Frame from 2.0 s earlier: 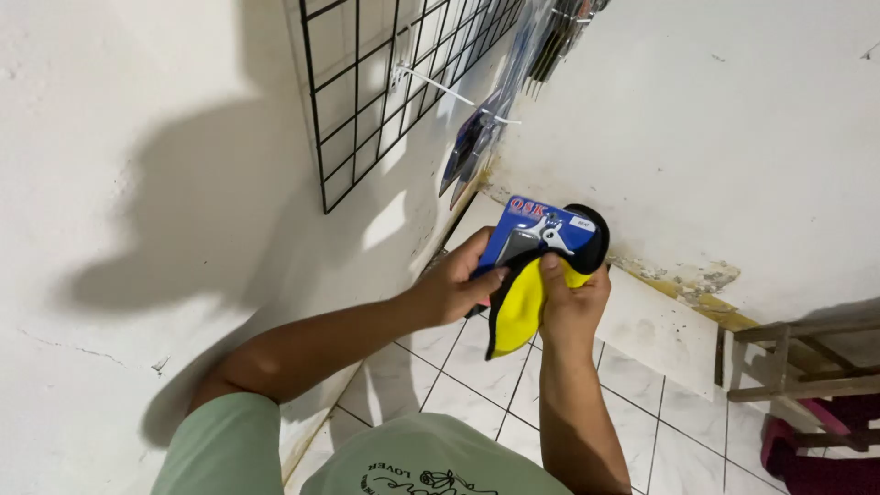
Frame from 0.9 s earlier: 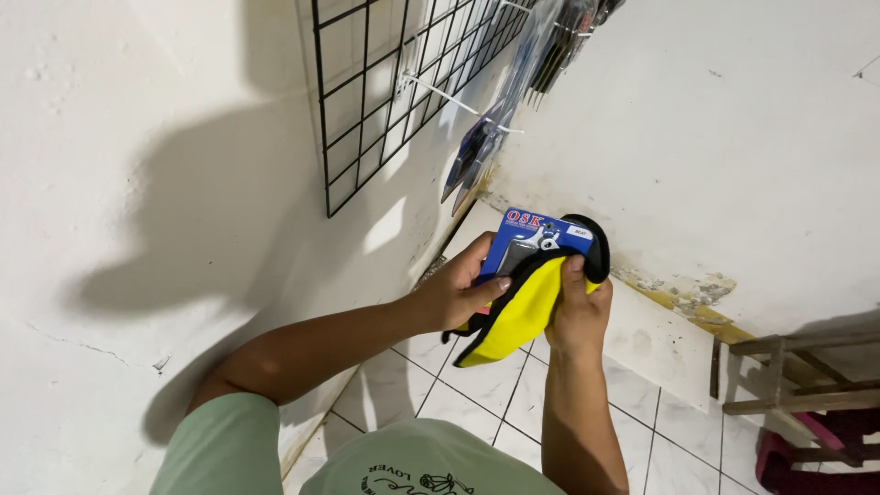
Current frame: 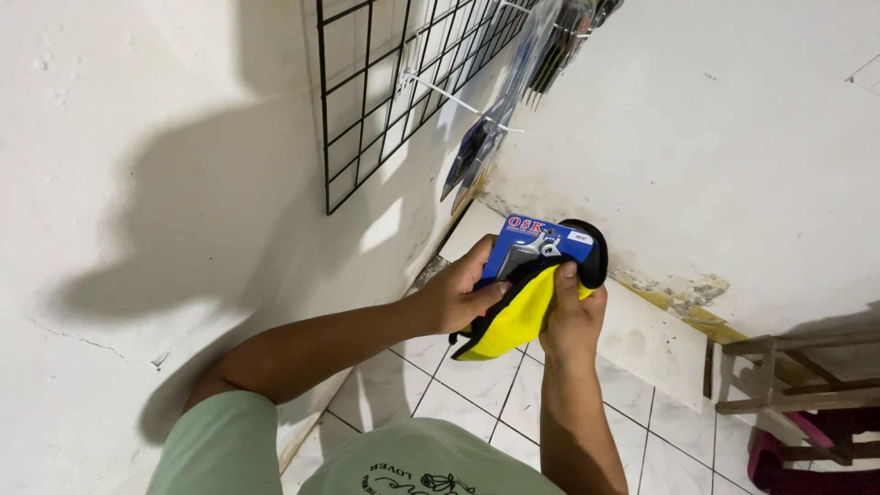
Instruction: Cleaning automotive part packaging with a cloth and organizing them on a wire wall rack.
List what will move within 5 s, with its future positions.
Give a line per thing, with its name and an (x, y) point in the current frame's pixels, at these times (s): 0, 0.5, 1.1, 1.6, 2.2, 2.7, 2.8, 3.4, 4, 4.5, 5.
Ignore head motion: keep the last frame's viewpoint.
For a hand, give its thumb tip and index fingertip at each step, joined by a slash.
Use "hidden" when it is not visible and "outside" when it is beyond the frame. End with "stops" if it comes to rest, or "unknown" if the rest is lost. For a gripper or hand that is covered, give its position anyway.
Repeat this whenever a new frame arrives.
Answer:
yellow cloth with black trim: (527, 308) (528, 309) (524, 316) (524, 316) (523, 321) (530, 312) (537, 307) (531, 317) (538, 319) (532, 329) (537, 326)
blue OSK brake pad package: (529, 256) (532, 260) (526, 257) (529, 260) (531, 266) (525, 264) (526, 260) (533, 266) (528, 261) (523, 277) (523, 285)
left hand: (503, 290)/(525, 246) (500, 293)/(518, 254) (496, 293)/(516, 256) (502, 299)/(516, 263) (501, 305)/(512, 273) (500, 305)/(511, 268) (499, 297)/(515, 256) (502, 306)/(519, 263) (504, 296)/(525, 249) (510, 312)/(534, 261) (505, 320)/(530, 272)
right hand: (572, 260)/(564, 261) (543, 270)/(557, 263) (541, 264)/(549, 257) (545, 285)/(559, 264) (542, 280)/(567, 249) (530, 286)/(580, 233) (525, 295)/(586, 226) (541, 293)/(588, 238) (515, 304)/(582, 235) (592, 271)/(573, 275) (606, 272)/(588, 276)

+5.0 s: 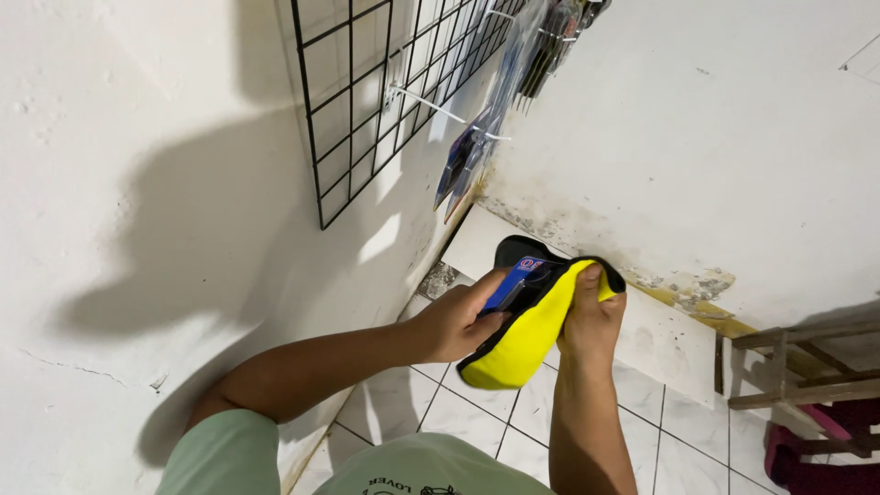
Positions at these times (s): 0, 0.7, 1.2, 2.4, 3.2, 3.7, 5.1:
yellow cloth with black trim: (532, 325) (502, 337) (498, 333) (498, 344) (503, 339) (495, 320) (511, 274)
blue OSK brake pad package: (517, 283) (518, 257) (520, 263) (519, 266) (522, 274) (512, 258) (539, 188)
left hand: (499, 320)/(523, 271) (487, 285)/(502, 238) (491, 291)/(510, 244) (492, 295)/(506, 256) (501, 325)/(509, 289) (498, 290)/(503, 258) (498, 229)/(503, 173)
right hand: (599, 268)/(581, 273) (534, 294)/(532, 290) (498, 301)/(527, 282) (502, 295)/(519, 278) (486, 301)/(526, 268) (538, 261)/(523, 271) (553, 220)/(542, 209)

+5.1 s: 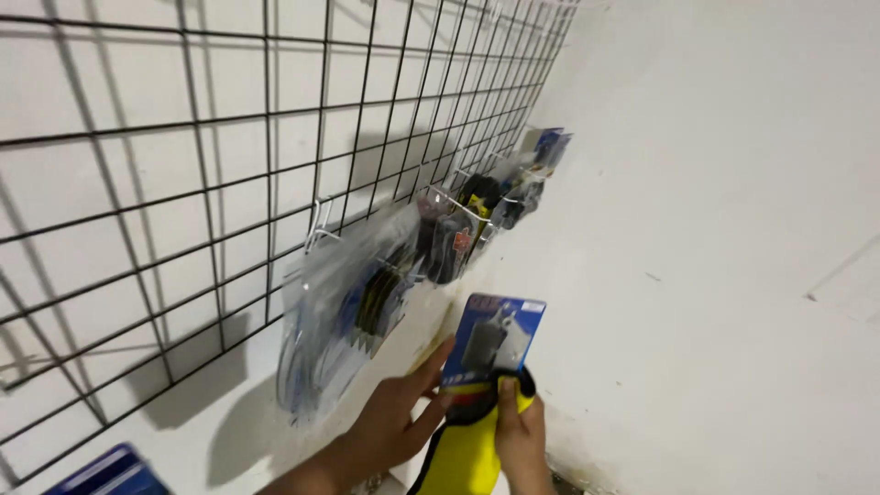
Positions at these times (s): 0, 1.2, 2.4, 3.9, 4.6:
yellow cloth with black trim: (467, 447) (381, 234) (357, 74) (283, 96) (275, 101)
blue OSK brake pad package: (490, 351) (358, 44) outside outside outside
left hand: (446, 401)/(450, 340) (301, 143)/(263, 29) outside outside outside
right hand: (508, 383)/(497, 369) (394, 112)/(382, 121) outside outside outside

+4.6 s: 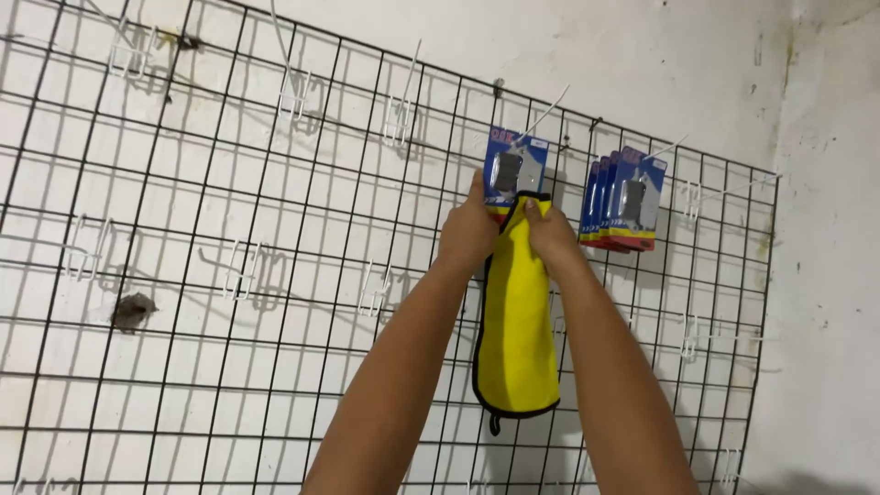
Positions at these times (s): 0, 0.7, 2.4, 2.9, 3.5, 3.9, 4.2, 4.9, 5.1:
yellow cloth with black trim: (518, 313) (522, 325) hidden outside outside outside outside outside outside
left hand: (487, 220)/(477, 173) (485, 233)/(478, 188) outside outside outside outside outside outside outside

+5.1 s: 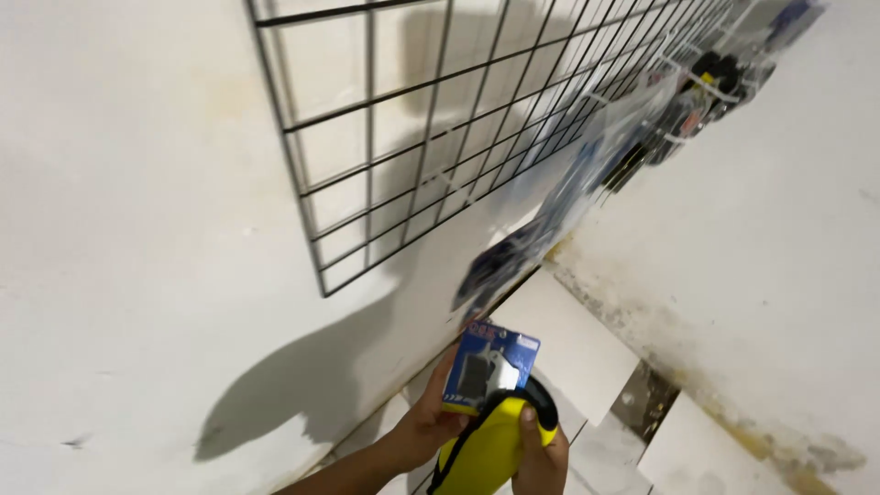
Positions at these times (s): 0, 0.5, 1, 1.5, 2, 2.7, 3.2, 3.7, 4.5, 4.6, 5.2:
yellow cloth with black trim: (488, 447) (499, 425) (493, 445) (486, 453) (499, 455) (526, 485) (577, 428) (569, 427) (520, 453) (518, 455) (534, 444)
blue OSK brake pad package: (490, 370) (500, 375) (508, 382) (501, 372) (516, 378) (576, 397) (592, 371) (594, 375) (572, 376) (570, 378) (584, 391)
left hand: (462, 423)/(465, 346) (481, 432)/(474, 357) (465, 440)/(482, 362) (476, 428)/(473, 350) (490, 432)/(489, 358) (533, 440)/(541, 367) (563, 380)/(595, 351) (551, 343)/(594, 367) (547, 346)/(597, 360) (546, 346)/(597, 363) (541, 371)/(570, 394)
right hand: (533, 414)/(520, 405) (478, 440)/(500, 393) (491, 445)/(515, 396) (482, 457)/(509, 409) (506, 453)/(540, 408) (580, 447)/(582, 428) (554, 476)/(563, 427) (540, 458)/(553, 402) (505, 467)/(522, 422) (505, 468)/(521, 423) (513, 448)/(539, 401)

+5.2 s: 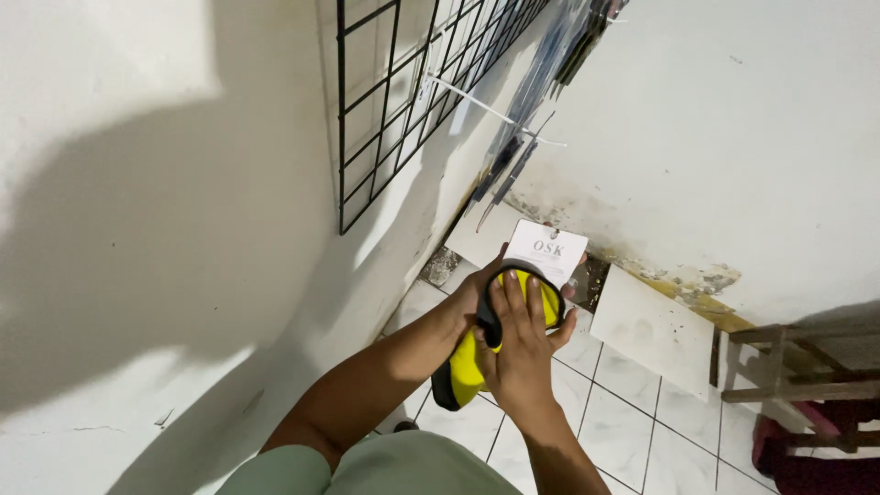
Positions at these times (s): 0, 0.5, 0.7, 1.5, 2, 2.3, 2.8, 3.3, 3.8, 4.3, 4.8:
yellow cloth with black trim: (495, 325) (489, 328) (495, 320) (501, 317) (500, 321) (496, 325) (504, 307) (478, 340) (476, 342) (483, 342) (472, 331)
blue OSK brake pad package: (539, 267) (532, 270) (560, 265) (521, 261) (506, 272) (508, 271) (530, 265) (513, 265) (512, 266) (488, 257) (503, 265)
left hand: (497, 255)/(528, 272) (500, 265)/(517, 278) (499, 269)/(510, 284) (504, 296)/(513, 283) (483, 268)/(504, 279) (483, 268)/(509, 276) (488, 268)/(505, 283) (482, 258)/(513, 257) (484, 254)/(535, 246) (460, 243)/(496, 236) (471, 261)/(503, 252)
right hand: (476, 331)/(495, 285) (469, 323)/(492, 275) (481, 305)/(508, 256) (493, 303)/(525, 255) (498, 312)/(531, 264) (495, 319)/(528, 273) (468, 332)/(491, 284) (468, 361)/(466, 310) (483, 363)/(459, 320) (485, 352)/(487, 304) (453, 344)/(472, 293)

